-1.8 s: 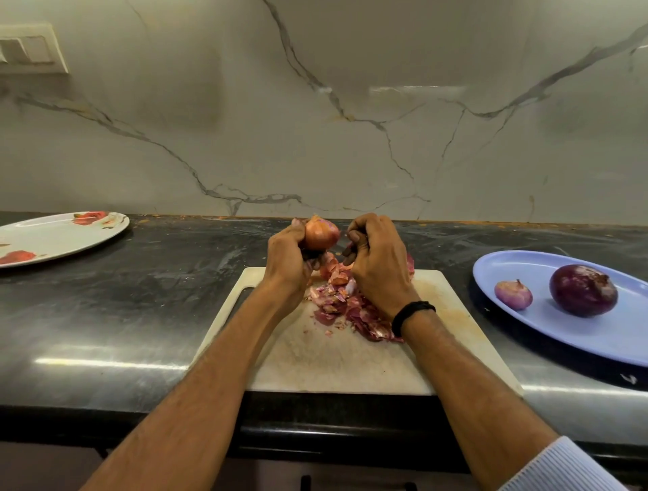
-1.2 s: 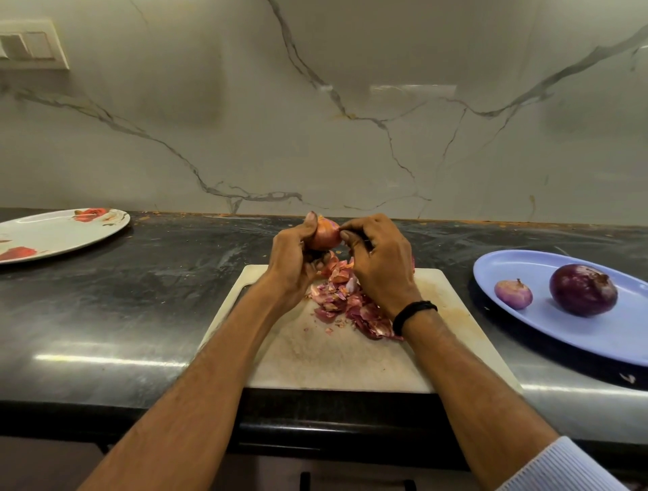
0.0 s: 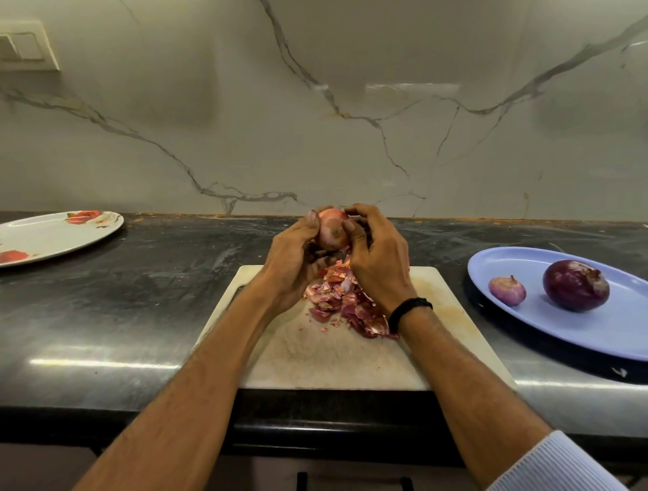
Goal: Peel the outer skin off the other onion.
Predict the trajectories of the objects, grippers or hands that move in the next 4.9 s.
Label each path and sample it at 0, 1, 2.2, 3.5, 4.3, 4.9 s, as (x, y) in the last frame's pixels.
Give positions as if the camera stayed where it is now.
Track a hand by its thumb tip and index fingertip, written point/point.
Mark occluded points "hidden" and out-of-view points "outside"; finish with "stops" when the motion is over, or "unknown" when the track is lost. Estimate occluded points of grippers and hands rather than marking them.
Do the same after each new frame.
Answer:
left hand: (312, 212)/(334, 217) (325, 215)/(323, 230) (304, 212)/(317, 226) (306, 213)/(314, 226) (328, 225)/(326, 216) (325, 224)/(318, 212)
right hand: (350, 222)/(351, 209) (332, 246)/(343, 226) (364, 236)/(354, 231) (359, 241)/(350, 233) (340, 243)/(344, 232) (338, 239)/(341, 233)

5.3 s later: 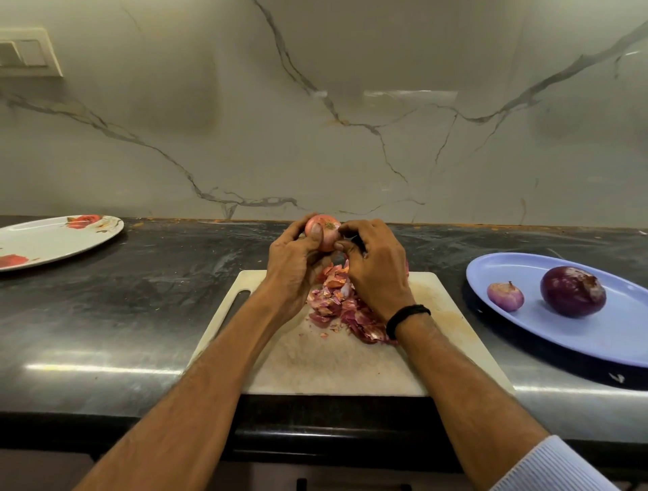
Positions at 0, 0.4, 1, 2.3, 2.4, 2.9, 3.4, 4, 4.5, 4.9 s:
left hand: (322, 227)/(325, 217) (326, 230)/(326, 217) (320, 227)/(327, 222) (301, 213)/(322, 235) (309, 213)/(326, 237) (318, 214)/(330, 241) (315, 212)/(327, 239) (306, 208)/(321, 237) (317, 217)/(329, 236) (310, 224)/(333, 241)
right hand: (348, 243)/(345, 233) (350, 245)/(346, 243) (348, 245)/(348, 244) (344, 247)/(346, 226) (332, 249)/(340, 226) (334, 244)/(339, 228) (343, 240)/(344, 238) (344, 243)/(349, 233) stops

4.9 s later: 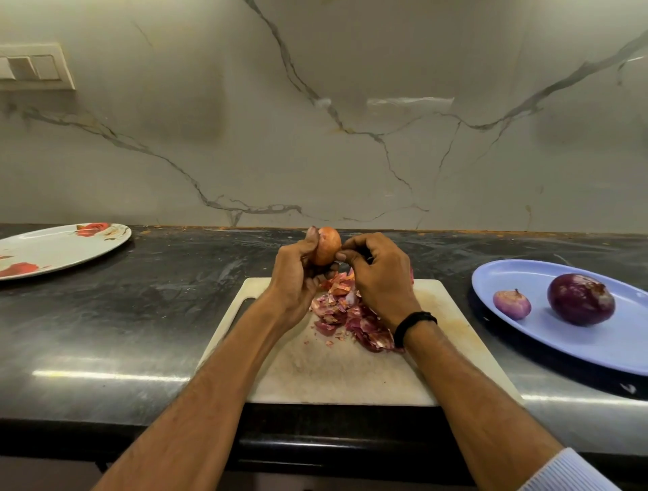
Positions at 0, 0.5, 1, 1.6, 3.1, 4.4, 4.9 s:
left hand: (315, 232)/(338, 248) (332, 239)/(345, 245) (334, 270)/(336, 226) (335, 262)/(335, 231) (336, 240)/(332, 230) (319, 226)/(328, 233) (333, 239)/(321, 229)
right hand: (345, 253)/(348, 248) (358, 251)/(354, 254) (352, 256)/(349, 234) (338, 263)/(340, 234) (365, 245)/(357, 240) (365, 250)/(358, 245) (343, 248)/(349, 233)

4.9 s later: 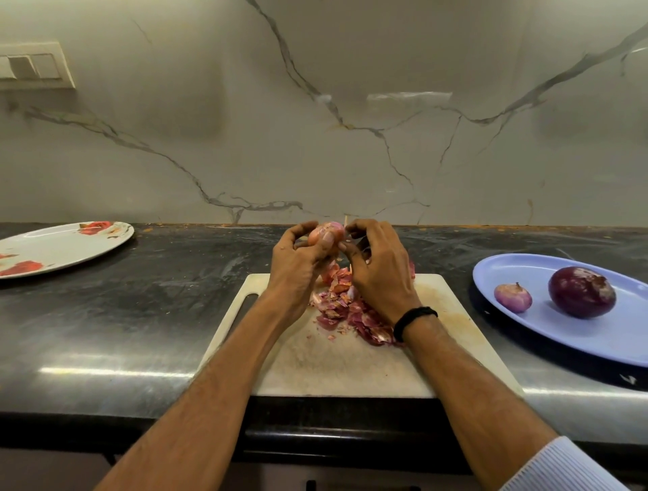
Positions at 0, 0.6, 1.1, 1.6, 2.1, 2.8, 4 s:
medium onion with orange-pink skin: (328, 238) (333, 234) (337, 233) (334, 231) (336, 235) (330, 233) (344, 244)
left hand: (334, 234)/(322, 224) (328, 245)/(328, 221) (331, 246)/(332, 221) (335, 238)/(327, 220) (333, 250)/(333, 219) (335, 242)/(329, 217) (333, 243)/(338, 231)

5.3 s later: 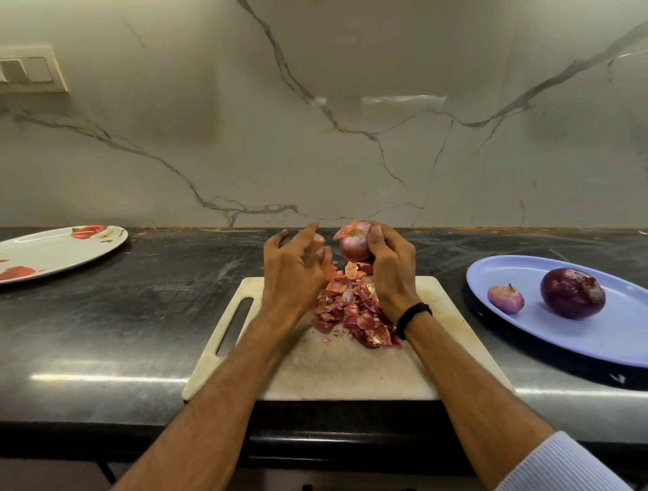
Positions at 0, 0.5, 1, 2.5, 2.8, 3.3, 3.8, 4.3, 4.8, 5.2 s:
medium onion with orange-pink skin: (355, 242) (356, 251) (352, 250) (336, 235) (332, 232) (340, 237) (332, 234) (332, 235) (335, 242) (336, 241)
left hand: (322, 250)/(312, 222) (338, 256)/(338, 231) (315, 245)/(319, 237) (339, 256)/(327, 213) (340, 253)/(325, 213) (345, 259)/(331, 218) (335, 255)/(323, 213) (336, 257)/(324, 216) (340, 262)/(329, 221) (336, 262)/(329, 219)
right hand: (376, 227)/(359, 228) (368, 227)/(349, 228) (371, 227)/(352, 248) (354, 239)/(355, 223) (351, 237)/(350, 225) (377, 241)/(366, 233) (359, 240)/(367, 246) (360, 241)/(354, 229) (358, 242)/(352, 238) (367, 247)/(360, 233)

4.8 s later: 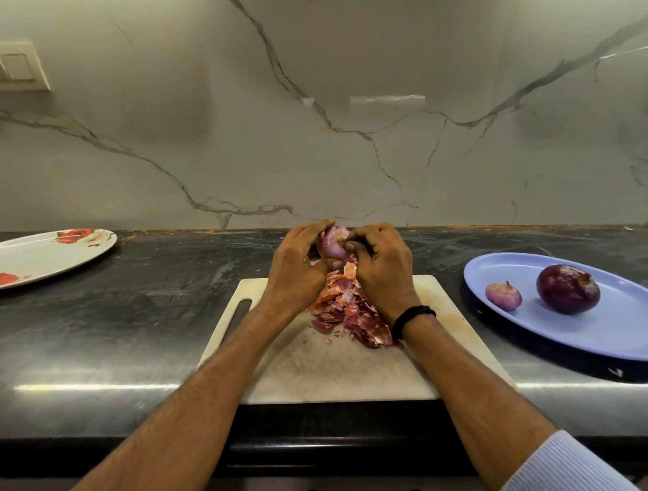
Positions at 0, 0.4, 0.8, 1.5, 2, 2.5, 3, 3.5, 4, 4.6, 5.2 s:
left hand: (339, 263)/(327, 221) (336, 263)/(328, 219) (334, 255)/(324, 218) (333, 251)/(326, 223) (335, 255)/(327, 220) (339, 268)/(330, 222) (339, 274)/(328, 229) (341, 272)/(332, 230) (346, 271)/(335, 228) (347, 270)/(341, 230) (347, 263)/(331, 224)
right hand: (357, 242)/(351, 238) (366, 248)/(359, 233) (353, 238)/(355, 225) (344, 244)/(355, 224) (346, 239)/(352, 229) (346, 241)/(349, 232) (350, 244)/(348, 240) (360, 243)/(353, 243) (370, 249)/(359, 245) (371, 243)/(361, 241) (364, 237)/(361, 233)

